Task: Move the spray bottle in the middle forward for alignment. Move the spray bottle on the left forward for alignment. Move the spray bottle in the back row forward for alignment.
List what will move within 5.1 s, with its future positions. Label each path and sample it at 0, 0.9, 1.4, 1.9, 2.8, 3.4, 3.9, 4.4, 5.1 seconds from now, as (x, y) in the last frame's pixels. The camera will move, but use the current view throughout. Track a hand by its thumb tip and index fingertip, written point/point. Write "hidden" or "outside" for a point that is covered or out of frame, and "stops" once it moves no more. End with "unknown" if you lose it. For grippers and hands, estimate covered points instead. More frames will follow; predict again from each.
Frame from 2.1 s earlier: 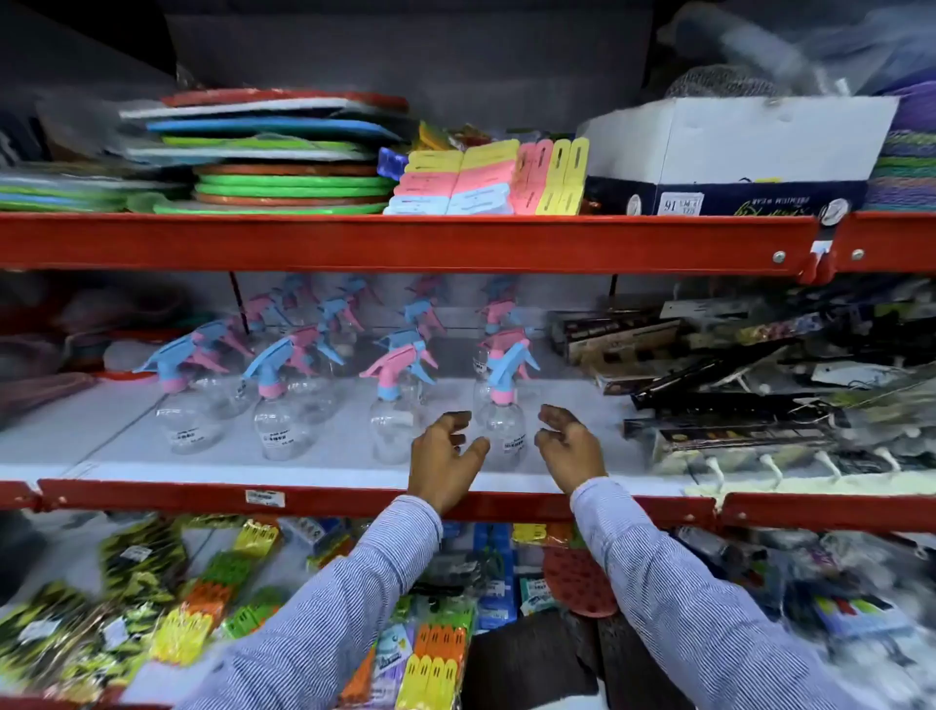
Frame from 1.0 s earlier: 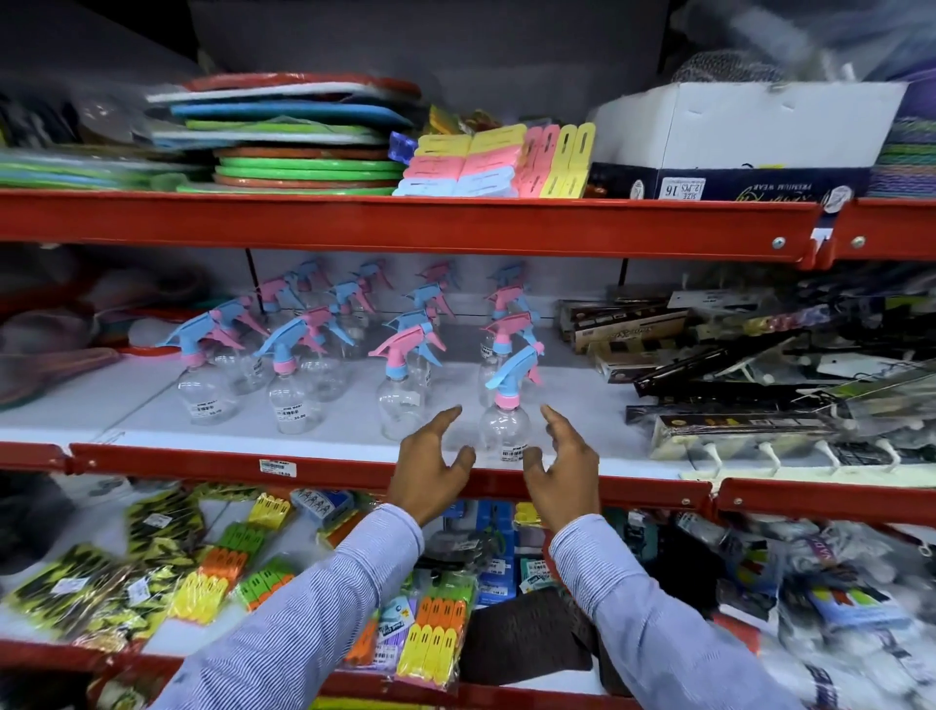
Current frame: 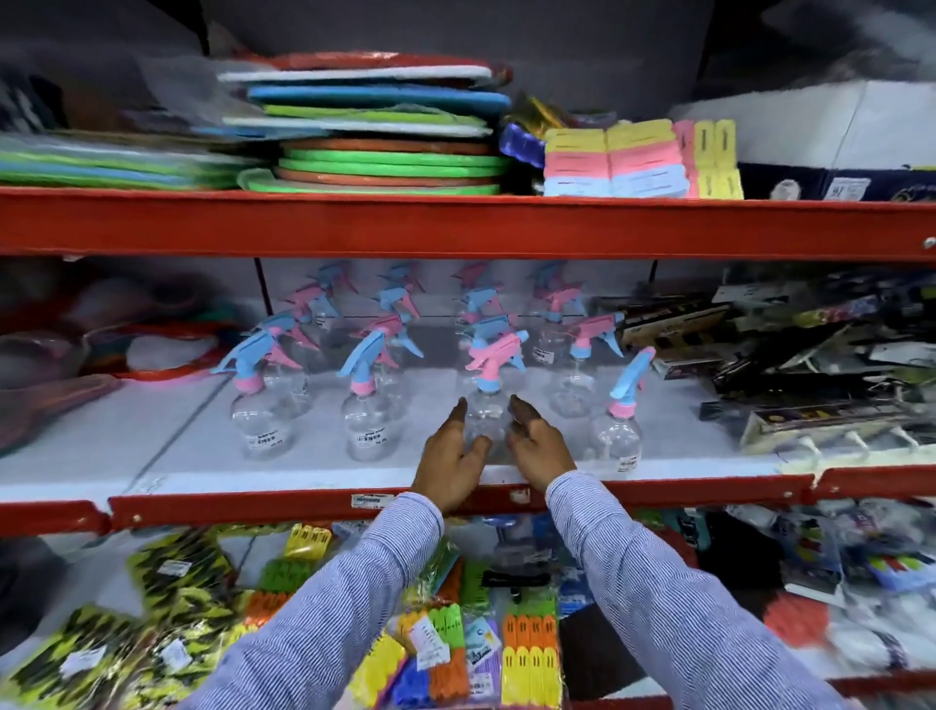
clear spray bottle with pink head: (488, 403) (494, 425) stops
clear spray bottle with blue head: (366, 404) (366, 404) (366, 404) (362, 405) (361, 430) stops
clear spray bottle with blue head: (254, 401) (254, 401) (254, 401) (254, 401) (254, 401) (254, 401) (254, 401) (249, 416) (238, 430)
left hand: (486, 439)/(471, 402) (472, 467)/(453, 415) (377, 490)/(349, 426) (343, 452)/(324, 404) (316, 474)/(317, 427) (219, 475)/(204, 416) (225, 447)/(212, 398) (197, 450)/(219, 416) (189, 465)/(202, 443)
right hand: (514, 435)/(506, 400) (529, 470)/(536, 418) (429, 508)/(425, 437) (377, 445)/(402, 402) (387, 478)/(400, 426) (265, 490)/(260, 423) (260, 439)/(292, 389) (267, 448)/(273, 423) (251, 472)/(269, 425)

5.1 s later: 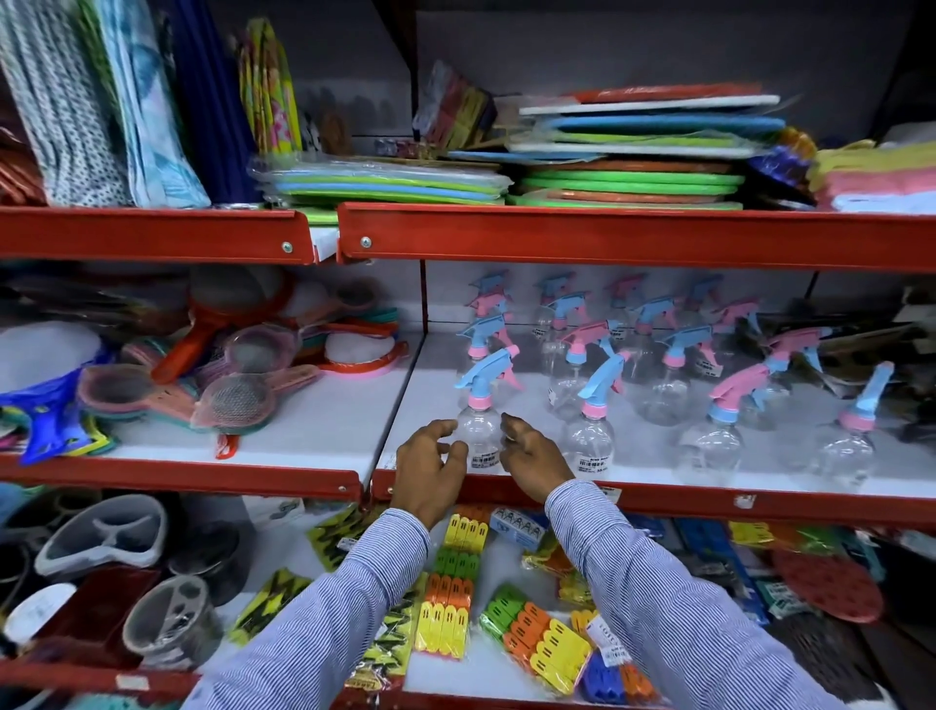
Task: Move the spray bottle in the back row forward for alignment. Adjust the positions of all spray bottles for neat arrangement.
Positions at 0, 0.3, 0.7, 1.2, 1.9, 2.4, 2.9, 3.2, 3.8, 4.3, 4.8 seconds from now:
left hand: (457, 446)/(455, 428) (454, 442)/(456, 426) (454, 443)/(456, 425) (452, 443)/(451, 419) (566, 485)/(562, 427) (591, 467)/(567, 432) (578, 453)/(565, 421) (583, 452)/(571, 423) (581, 452)/(571, 422) (632, 488)/(630, 426) (748, 487)/(705, 429)
right hand: (502, 456)/(503, 416) (511, 457)/(503, 432) (509, 456)/(503, 432) (509, 463)/(504, 432) (631, 487)/(641, 427) (627, 457)/(627, 416) (637, 456)/(625, 430) (635, 457)/(622, 430) (634, 458)/(623, 429) (706, 489)/(690, 439) (778, 501)/(787, 436)

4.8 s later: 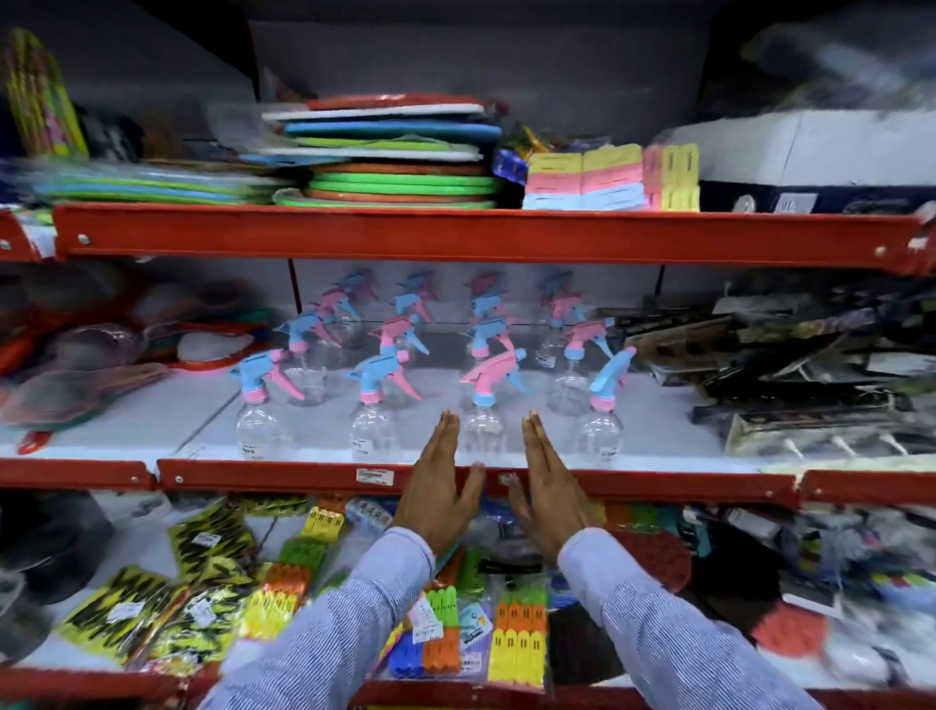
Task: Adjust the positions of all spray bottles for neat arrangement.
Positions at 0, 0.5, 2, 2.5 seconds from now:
left hand: (478, 465)/(455, 414) (481, 454)/(463, 415) (591, 485)/(578, 422) (601, 469)/(577, 429)
right hand: (514, 478)/(527, 418) (512, 455)/(512, 417) (627, 472)/(645, 419) (625, 456)/(617, 428)

